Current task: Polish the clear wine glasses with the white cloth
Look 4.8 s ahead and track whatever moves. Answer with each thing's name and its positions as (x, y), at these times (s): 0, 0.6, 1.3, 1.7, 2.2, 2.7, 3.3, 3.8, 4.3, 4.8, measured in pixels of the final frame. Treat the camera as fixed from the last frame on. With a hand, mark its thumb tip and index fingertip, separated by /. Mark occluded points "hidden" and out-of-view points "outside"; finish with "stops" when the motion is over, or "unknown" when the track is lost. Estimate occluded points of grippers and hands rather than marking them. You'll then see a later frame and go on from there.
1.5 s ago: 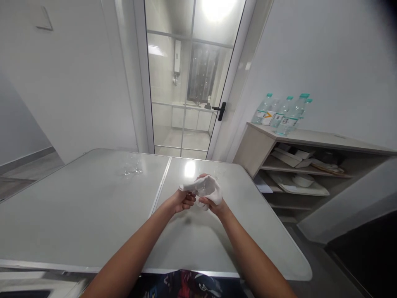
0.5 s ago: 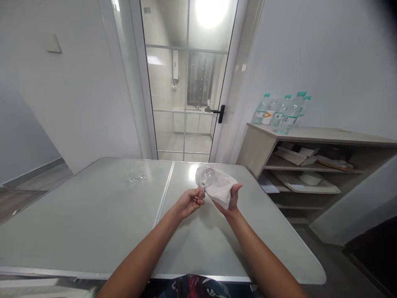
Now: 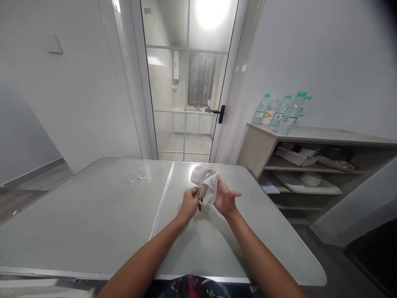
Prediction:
white cloth: (208, 185) (210, 191) (206, 190) (199, 206) (191, 208) (195, 203) (203, 194) (207, 205) (212, 217) (217, 229)
clear wine glass: (201, 184) (207, 189) (204, 189) (196, 192) (190, 201) (187, 192) (190, 193) (189, 192) (193, 190) (207, 189)
left hand: (204, 189)/(201, 199) (206, 201)/(204, 204) (207, 198)/(207, 199) (192, 181)/(193, 177) (195, 184)/(192, 179) (191, 186)/(185, 180) (198, 190)/(195, 185) (197, 185)/(189, 181) (201, 187)/(193, 180) (190, 183)/(187, 181)
right hand: (229, 185)/(210, 175) (214, 183)/(218, 176) (211, 182)/(206, 185) (196, 194)/(195, 195) (189, 203)/(192, 200) (197, 188)/(195, 187) (204, 198)/(199, 194) (197, 216)/(189, 211) (195, 215)/(191, 208) (204, 211)/(203, 198)

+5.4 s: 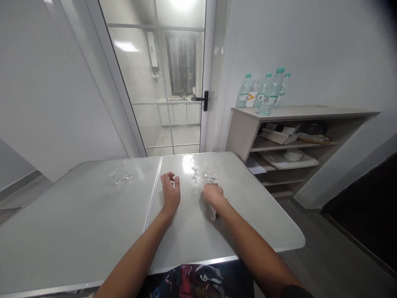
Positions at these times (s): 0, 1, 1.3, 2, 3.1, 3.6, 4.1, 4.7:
white cloth: (213, 211) (188, 213) (188, 213) (190, 175) (184, 185) (184, 184) (188, 179) (183, 183)
clear wine glass: (115, 177) (115, 179) (113, 180) (175, 175) (181, 185) (181, 185) (181, 180) (177, 182)
left hand: (177, 177)/(176, 177) (122, 183)/(107, 179) (123, 178)/(106, 179) (176, 180)/(172, 170) (184, 192)/(184, 179) (182, 191)/(182, 178) (178, 182)/(176, 176) (164, 172)/(165, 179)
right hand: (202, 199)/(204, 191) (185, 196)/(181, 195) (184, 198)/(181, 197) (194, 176)/(196, 175) (186, 195)/(178, 179) (185, 191)/(183, 169) (189, 178)/(192, 165) (183, 186)/(185, 169)

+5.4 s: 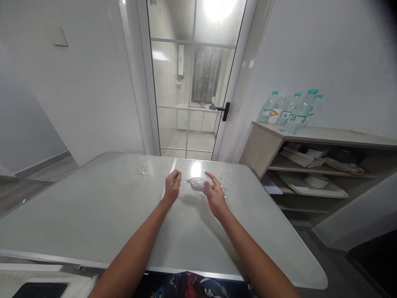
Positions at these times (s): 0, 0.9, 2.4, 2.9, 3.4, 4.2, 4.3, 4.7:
white cloth: (198, 184) (201, 184) (201, 187) (201, 179) (204, 176) (204, 191) (201, 190) (197, 189)
clear wine glass: (192, 183) (193, 183) (196, 191) (197, 180) (198, 178) (199, 188) (197, 187) (195, 184)
right hand: (205, 181)/(205, 173) (199, 188)/(205, 173) (211, 180)/(200, 179) (204, 191)/(203, 177) (204, 191)/(194, 183) (209, 183)/(200, 177) (208, 184)/(199, 178) (198, 189)/(197, 180)

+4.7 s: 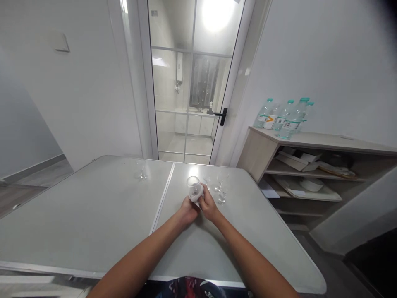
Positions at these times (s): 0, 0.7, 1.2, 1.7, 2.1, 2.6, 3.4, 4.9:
white cloth: (197, 193) (194, 196) (194, 197) (194, 204) (197, 199) (192, 208) hidden hidden
clear wine glass: (194, 188) (192, 191) (192, 193) (190, 192) (194, 194) (189, 187) (197, 192) (207, 192)
left hand: (199, 193)/(199, 194) (195, 185)/(191, 180) (192, 183)/(191, 180) (196, 189)/(189, 179) (203, 198)/(196, 185) (195, 185)/(187, 175) (204, 192)/(197, 182) (141, 176)/(135, 176)
right hand: (198, 194)/(196, 184) (192, 198)/(192, 190) (193, 198)/(191, 194) (196, 193)/(195, 193) (197, 199)/(198, 201) (196, 215)/(191, 202) (195, 217)/(193, 204) (199, 212)/(199, 208)

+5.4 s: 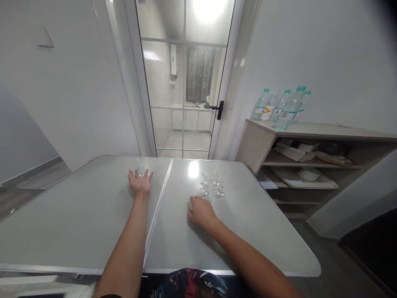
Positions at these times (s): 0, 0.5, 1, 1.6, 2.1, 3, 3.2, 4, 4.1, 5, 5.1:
white cloth: (190, 205) (190, 206) (191, 206) (190, 206) (190, 206) (190, 206) (190, 206) (190, 206) (190, 206) (196, 192) (197, 190)
clear wine glass: (140, 168) (140, 168) (140, 168) (140, 168) (140, 167) (143, 168) (144, 169) (154, 177) (158, 179) (173, 181) (176, 180)
left hand: (128, 173)/(128, 169) (126, 174)/(127, 167) (127, 174)/(127, 168) (129, 173)/(129, 167) (139, 169)/(134, 166) (136, 168)/(143, 164) (137, 168)/(145, 164) (151, 171)/(160, 168) (154, 174)/(163, 171) (170, 175)/(181, 176) (171, 175)/(182, 175)
right hand: (193, 209)/(193, 206) (192, 210)/(192, 207) (192, 210)/(192, 207) (192, 210)/(192, 207) (192, 210)/(192, 207) (192, 210)/(192, 207) (192, 210)/(192, 207) (192, 210)/(192, 208) (192, 210)/(192, 208) (186, 198)/(184, 186) (188, 196)/(186, 183)

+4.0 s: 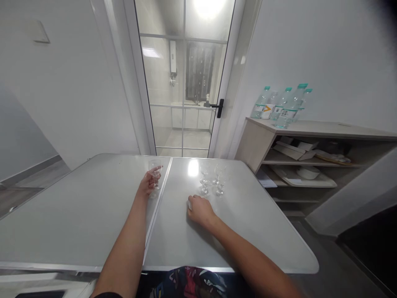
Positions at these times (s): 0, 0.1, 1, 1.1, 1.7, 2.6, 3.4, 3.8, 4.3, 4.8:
white cloth: (190, 204) (190, 204) (195, 191) (196, 189) (194, 186) (181, 201) (184, 198) (182, 203) (190, 212) (206, 177)
clear wine glass: (154, 175) (158, 178) (173, 180) (176, 178) (181, 179) (174, 178) (176, 181) (174, 178) (178, 174) (182, 174)
left hand: (151, 169)/(160, 167) (154, 172)/(163, 170) (170, 174)/(180, 174) (171, 174)/(182, 173) (187, 185)/(186, 181) (179, 185)/(178, 180) (180, 188)/(182, 186) (181, 185)/(180, 183) (183, 181)/(180, 176) (179, 179)/(182, 173)
right hand: (192, 208)/(191, 206) (192, 209)/(191, 206) (186, 196)/(184, 184) (187, 195)/(185, 181) (196, 189)/(197, 174) (189, 199)/(190, 196) (193, 191)/(187, 188) (190, 202)/(188, 203) (194, 186)/(197, 182) (201, 190)/(207, 176)

